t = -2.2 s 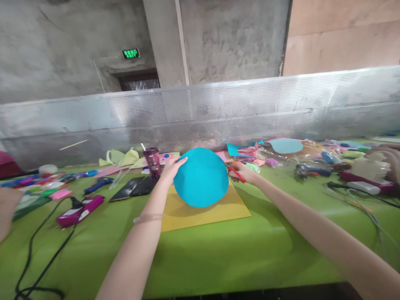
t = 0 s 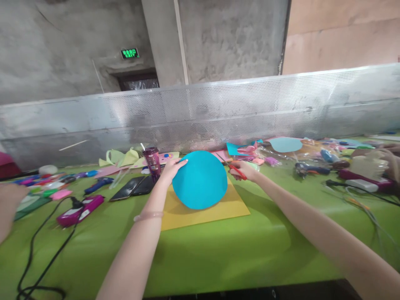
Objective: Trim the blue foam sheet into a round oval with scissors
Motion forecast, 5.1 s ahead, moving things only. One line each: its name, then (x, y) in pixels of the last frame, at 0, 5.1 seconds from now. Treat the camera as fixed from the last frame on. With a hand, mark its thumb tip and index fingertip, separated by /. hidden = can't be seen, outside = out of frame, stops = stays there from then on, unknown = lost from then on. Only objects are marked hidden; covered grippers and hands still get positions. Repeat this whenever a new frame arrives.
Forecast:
blue foam oval sheet: (200, 180) (216, 186)
red-handled scissors: (234, 169) (236, 161)
left hand: (189, 160)/(189, 160) (198, 167)/(196, 161)

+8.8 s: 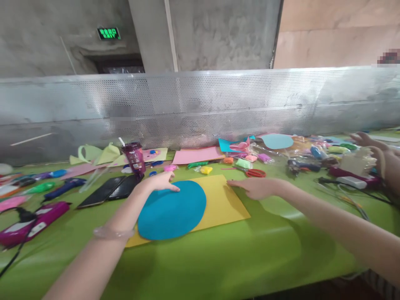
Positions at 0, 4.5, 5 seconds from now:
blue foam oval sheet: (172, 210) (189, 176) (196, 187)
red-handled scissors: (253, 172) hidden (215, 161)
left hand: (180, 188)/(177, 176) (176, 158)/(175, 163) (187, 163)/(186, 166)

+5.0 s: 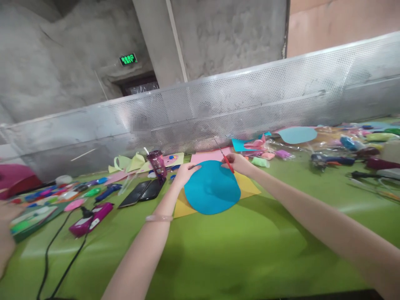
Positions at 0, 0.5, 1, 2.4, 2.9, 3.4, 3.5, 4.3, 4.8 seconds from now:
blue foam oval sheet: (212, 187) (214, 164) (204, 164) stops
red-handled scissors: (227, 162) (241, 149) hidden (235, 161) stops
left hand: (201, 166)/(201, 169) (199, 165)/(199, 164) (186, 159)/(186, 163) (184, 158)/(185, 160) stops
right hand: (221, 166)/(223, 163) (232, 153)/(235, 152) unknown

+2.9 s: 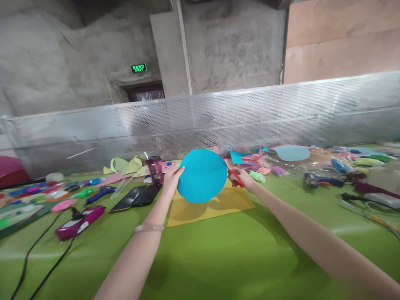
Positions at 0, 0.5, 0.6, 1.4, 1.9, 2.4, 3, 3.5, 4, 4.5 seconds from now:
blue foam oval sheet: (202, 176) (202, 177) (202, 176) (202, 175) (202, 175) (202, 175) (201, 174) (200, 174) (192, 182) (189, 183)
red-handled scissors: (233, 174) (232, 174) (232, 174) (232, 173) (232, 174) (232, 173) (233, 174) (232, 175) (232, 181) (232, 182)
left hand: (184, 167)/(185, 168) (185, 167)/(185, 168) (185, 167)/(185, 168) (184, 166)/(185, 167) (185, 166)/(184, 167) (184, 166)/(185, 166) (183, 166)/(183, 166) (182, 166)/(183, 167) (179, 172)/(178, 170) (176, 173)/(175, 171)
right hand: (230, 178)/(230, 178) (230, 178)/(231, 178) (230, 178)/(231, 178) (230, 177)/(231, 177) (229, 177)/(231, 178) (229, 177)/(231, 177) (228, 176)/(230, 177) (228, 177)/(227, 176) (225, 184)/(229, 185) (227, 186)/(229, 186)

